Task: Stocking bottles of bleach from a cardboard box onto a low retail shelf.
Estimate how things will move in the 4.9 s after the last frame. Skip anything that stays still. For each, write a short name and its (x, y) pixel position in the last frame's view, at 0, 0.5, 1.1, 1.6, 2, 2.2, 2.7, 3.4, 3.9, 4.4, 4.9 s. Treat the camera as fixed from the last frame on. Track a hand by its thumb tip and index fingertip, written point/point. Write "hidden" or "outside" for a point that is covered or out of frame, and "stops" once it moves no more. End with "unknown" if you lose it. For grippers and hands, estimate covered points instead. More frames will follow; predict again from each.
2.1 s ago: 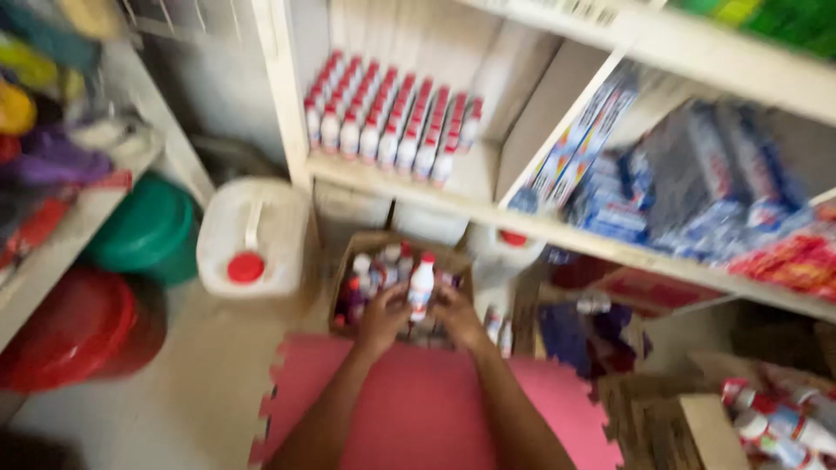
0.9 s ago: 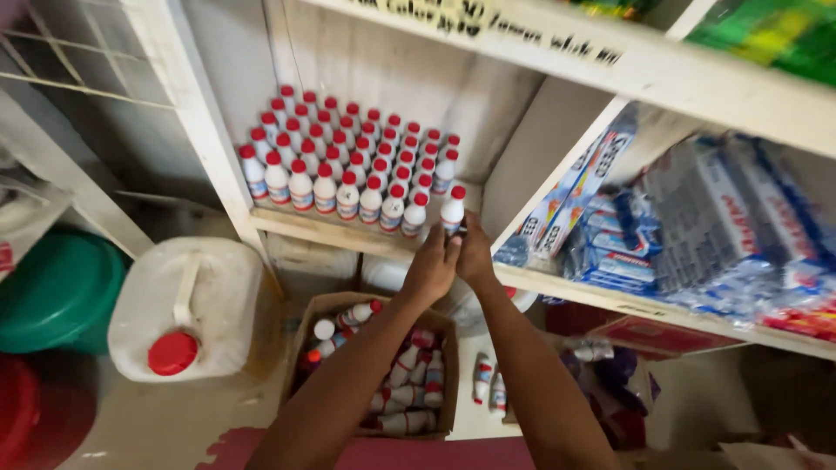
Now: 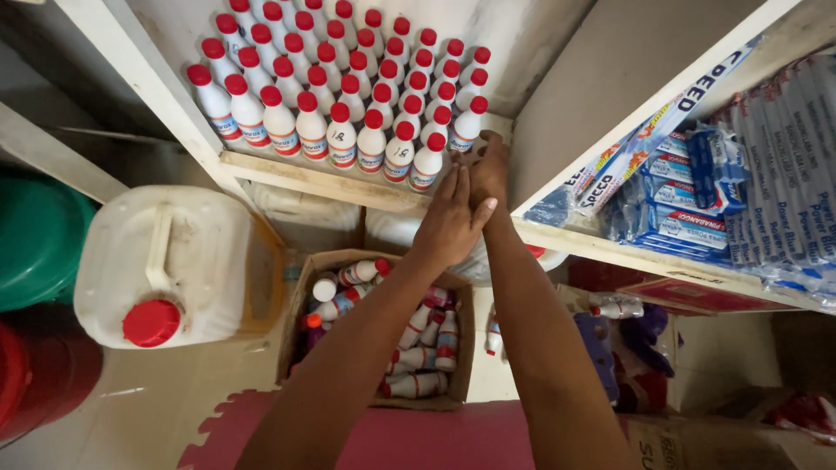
left hand: (492, 202)/(458, 167) (493, 204)/(460, 165) (496, 206)/(461, 167) (488, 212)/(468, 167) (403, 329)/(403, 325) (395, 359)/(388, 357) (395, 371)/(390, 365) (413, 344)/(410, 337) (418, 319)/(423, 320) (422, 337)/(420, 322) (414, 341)/(415, 321)
right hand: (455, 156)/(481, 134) (457, 154)/(474, 142) (458, 150)/(472, 138) (472, 155)/(485, 139) (440, 301)/(437, 304) (410, 377)/(410, 363) (429, 350)/(430, 344) (437, 333)/(434, 325) (427, 339)/(424, 329) (427, 304)/(424, 308) (427, 335)/(422, 314)

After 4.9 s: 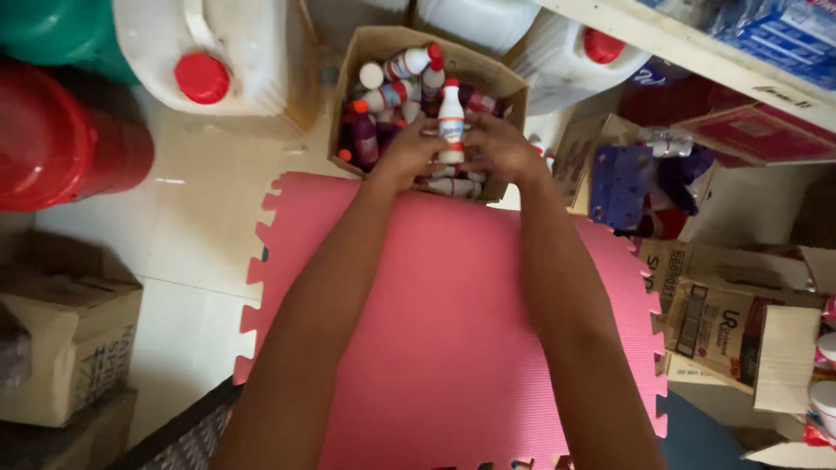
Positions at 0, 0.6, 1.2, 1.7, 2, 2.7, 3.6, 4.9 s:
small white bleach bottle with red cap: (451, 124) (470, 114) outside outside outside outside outside outside
left hand: (449, 144)/(450, 126) (458, 144)/(451, 110) outside outside outside outside (484, 106)/(483, 90) (422, 142)/(418, 141)
right hand: (466, 135)/(460, 117) (476, 150)/(479, 106) outside outside outside outside outside (479, 180)/(462, 159)

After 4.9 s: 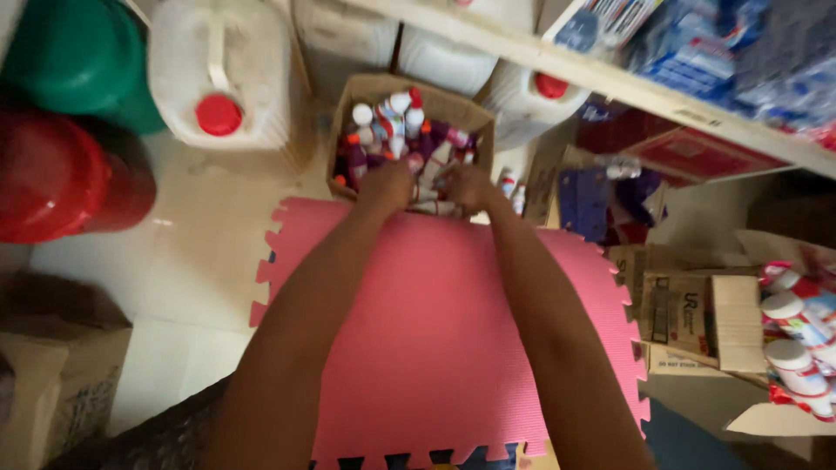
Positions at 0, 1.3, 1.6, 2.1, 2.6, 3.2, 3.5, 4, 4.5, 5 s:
small white bleach bottle with red cap: hidden (434, 162) (427, 155) (426, 169) (431, 170) (435, 175) (476, 91) outside outside outside
left hand: (406, 182)/(402, 181) (436, 164)/(431, 157) (421, 153)/(429, 149) (420, 184)/(424, 167) (420, 193)/(418, 172) (423, 196)/(424, 170) (452, 120)/(449, 96) (477, 40)/outside (472, 32)/outside (474, 43)/(478, 0)
right hand: (461, 213)/(443, 195) (441, 162)/(441, 158) (436, 160)/(431, 149) (435, 184)/(434, 163) (440, 197)/(432, 171) (443, 199)/(437, 170) (466, 120)/(473, 88) (497, 2)/outside outside outside

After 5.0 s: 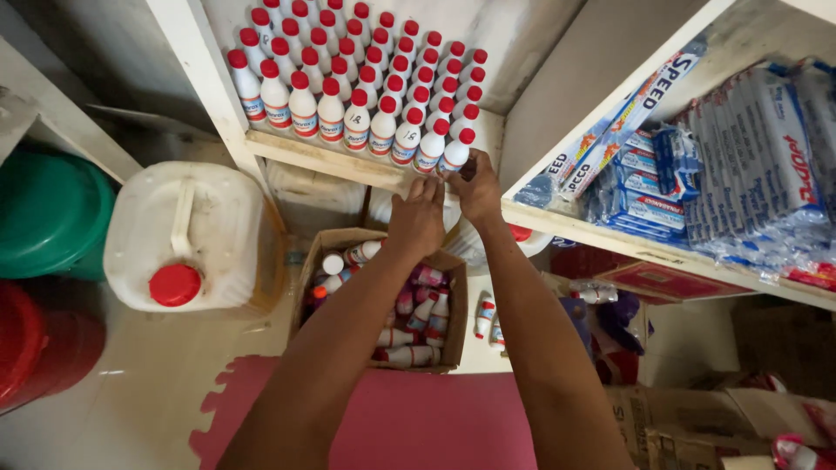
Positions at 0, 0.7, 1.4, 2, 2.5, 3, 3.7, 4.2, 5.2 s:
small white bleach bottle with red cap: hidden hidden hidden hidden hidden hidden (370, 268) (386, 282) (393, 332)
left hand: (436, 217)/(437, 183) (399, 360)/(398, 352) (400, 370)/(391, 362) (397, 375)/(392, 367) (399, 374)/(391, 370) (378, 293)/(379, 298) (364, 282)/(365, 276) (384, 299)/(381, 288) (386, 355)/(389, 341)
right hand: (445, 172)/(460, 151) (395, 345)/(395, 346) (409, 340)/(400, 332) (461, 313)/(455, 312) (443, 320)/(438, 316) (382, 290)/(384, 285) (370, 287)/(376, 257) (385, 308)/(381, 291) (403, 363)/(397, 343)

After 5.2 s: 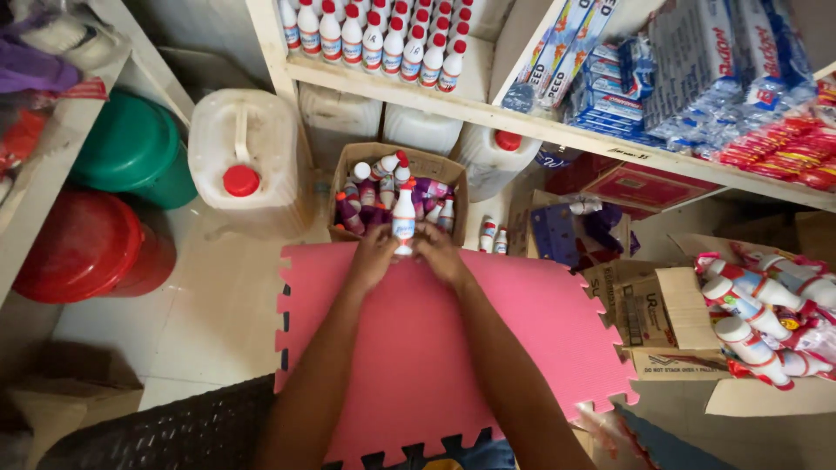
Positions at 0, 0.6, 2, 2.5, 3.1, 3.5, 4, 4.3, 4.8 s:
small white bleach bottle with red cap: (404, 219) (452, 161) (477, 39) (472, 9) (474, 2) (473, 7) (468, 27) (468, 27) hidden
left hand: (398, 237)/(401, 230) (446, 188)/(444, 174) (457, 125)/(458, 88) (467, 116)/(462, 87) (466, 116)/(464, 86) (463, 118)/(463, 86) (446, 165)/(448, 155) (400, 223)/(397, 228) (385, 218)/(386, 225)
right hand: (413, 242)/(408, 229) (455, 189)/(451, 173) (467, 58)/(482, 47) (460, 54)/(471, 45) (466, 61)/(473, 54) (462, 52)/(467, 47) (461, 118)/(460, 110) (420, 213)/(420, 211) (419, 230)/(419, 228)

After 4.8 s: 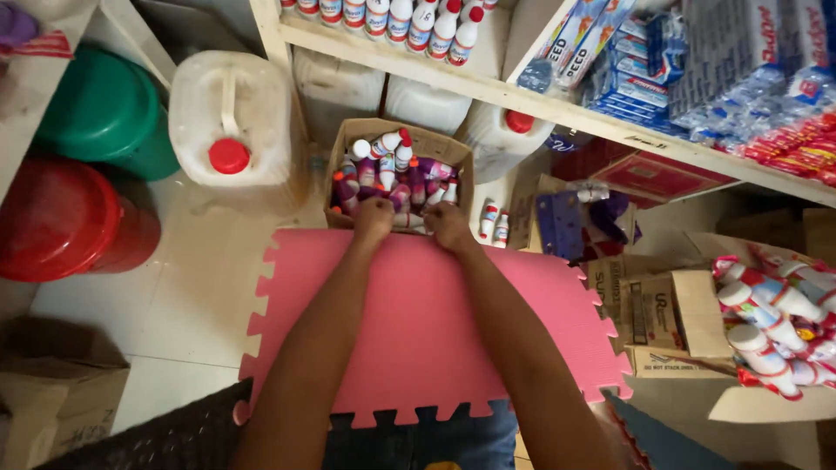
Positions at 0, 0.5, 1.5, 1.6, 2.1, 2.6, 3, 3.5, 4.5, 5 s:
small white bleach bottle with red cap: hidden hidden (416, 199) (419, 191) (416, 197) (423, 207) (426, 197) (425, 200) (493, 60) (492, 25)
left hand: (390, 199)/(391, 206) (405, 202)/(407, 204) (421, 215)/(415, 195) (422, 199)/(415, 194) (410, 202)/(417, 203) (411, 214)/(416, 207) (414, 207)/(419, 203) (417, 212)/(417, 202) (488, 87)/(482, 62) (505, 68)/(480, 43)
right hand: (427, 214)/(427, 212) (424, 242)/(416, 229) (435, 181)/(436, 187) (446, 174)/(440, 183) (422, 204)/(421, 195) (430, 222)/(428, 207) (431, 215)/(431, 199) (429, 217)/(428, 202) (479, 81)/(492, 59) (481, 49)/(495, 32)

